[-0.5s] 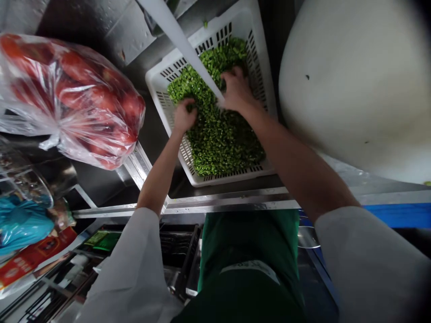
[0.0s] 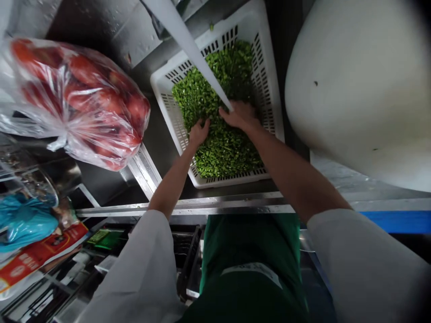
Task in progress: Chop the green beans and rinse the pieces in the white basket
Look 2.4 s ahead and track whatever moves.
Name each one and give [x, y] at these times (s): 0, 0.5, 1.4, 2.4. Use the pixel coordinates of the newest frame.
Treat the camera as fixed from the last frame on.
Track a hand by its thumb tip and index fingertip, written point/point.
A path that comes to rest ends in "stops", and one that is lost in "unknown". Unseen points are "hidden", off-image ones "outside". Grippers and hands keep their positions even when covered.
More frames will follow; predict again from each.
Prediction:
right hand: [217, 109]/[226, 106] [212, 123]/[214, 122] [213, 106]/[204, 89] [222, 126]/[226, 122]

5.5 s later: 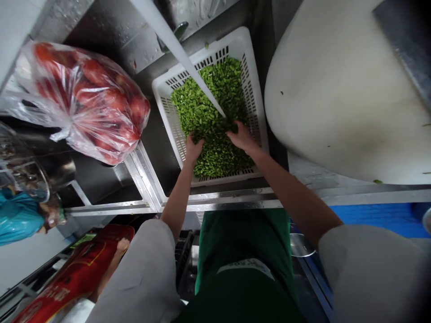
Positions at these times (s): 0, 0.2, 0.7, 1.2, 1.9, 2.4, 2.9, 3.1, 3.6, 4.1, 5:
left hand: [203, 138]/[196, 132] [203, 150]/[200, 148] [211, 155]/[211, 152] [198, 150]/[199, 151] [204, 147]/[201, 147] [203, 107]/[206, 109] [208, 99]/[203, 85] [213, 98]/[212, 88] [220, 119]/[213, 110] [210, 124]/[206, 121] [180, 144]/[182, 147]
right hand: [223, 132]/[228, 122] [228, 144]/[234, 135] [228, 140]/[233, 134] [231, 144]/[234, 137] [232, 140]/[240, 134] [215, 100]/[216, 98] [205, 89]/[209, 88] [209, 103]/[199, 85] [231, 142]/[229, 141] [230, 141]/[228, 143] [233, 154]/[234, 149]

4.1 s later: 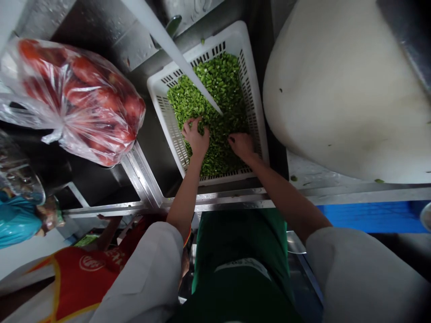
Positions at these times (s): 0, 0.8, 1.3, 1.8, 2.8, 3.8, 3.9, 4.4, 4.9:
left hand: [208, 124]/[204, 120] [178, 144]/[180, 147] [204, 153]/[204, 152] [195, 108]/[192, 109] [204, 166]/[208, 163] [171, 157]/[173, 159] [166, 161]/[167, 159] [190, 119]/[186, 117] [200, 134]/[203, 134]
right hand: [229, 140]/[227, 142] [232, 153]/[233, 148] [218, 144]/[224, 142] unknown

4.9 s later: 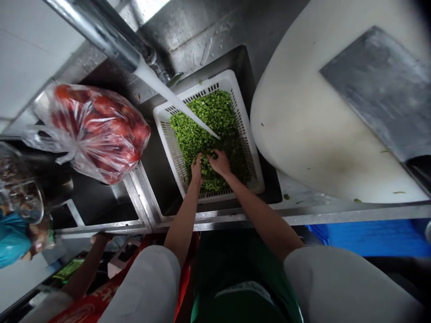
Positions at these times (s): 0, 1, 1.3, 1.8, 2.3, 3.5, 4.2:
right hand: [208, 156]/[209, 152] [227, 151]/[234, 148] [208, 146]/[210, 145] [205, 136]/[208, 120] [211, 144]/[214, 148] [199, 123]/[198, 121] [226, 167]/[222, 167]

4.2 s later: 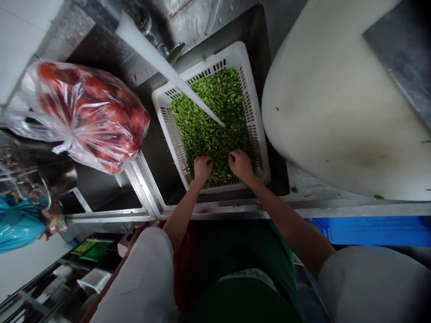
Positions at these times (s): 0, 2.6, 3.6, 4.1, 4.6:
left hand: [213, 163]/[215, 162] [204, 138]/[205, 139] [206, 133]/[210, 137] [203, 160]/[194, 146] [196, 134]/[201, 135]
right hand: [230, 157]/[225, 157] [206, 140]/[210, 141] [210, 134]/[209, 133] [206, 127]/[204, 112] [208, 130]/[217, 125]

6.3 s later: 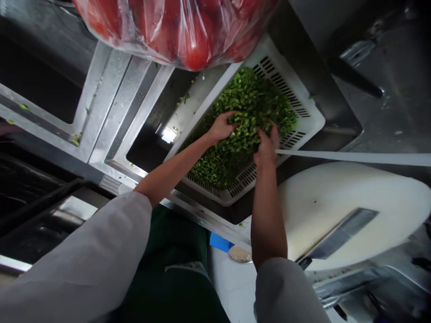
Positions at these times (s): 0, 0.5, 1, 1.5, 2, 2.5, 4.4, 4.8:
left hand: [240, 121]/[241, 111] [219, 136]/[209, 132] [234, 103]/[241, 104] [218, 158]/[214, 137] [227, 144]/[221, 144] [246, 112]/[257, 94] [238, 124]/[239, 116] [248, 111]/[243, 113]

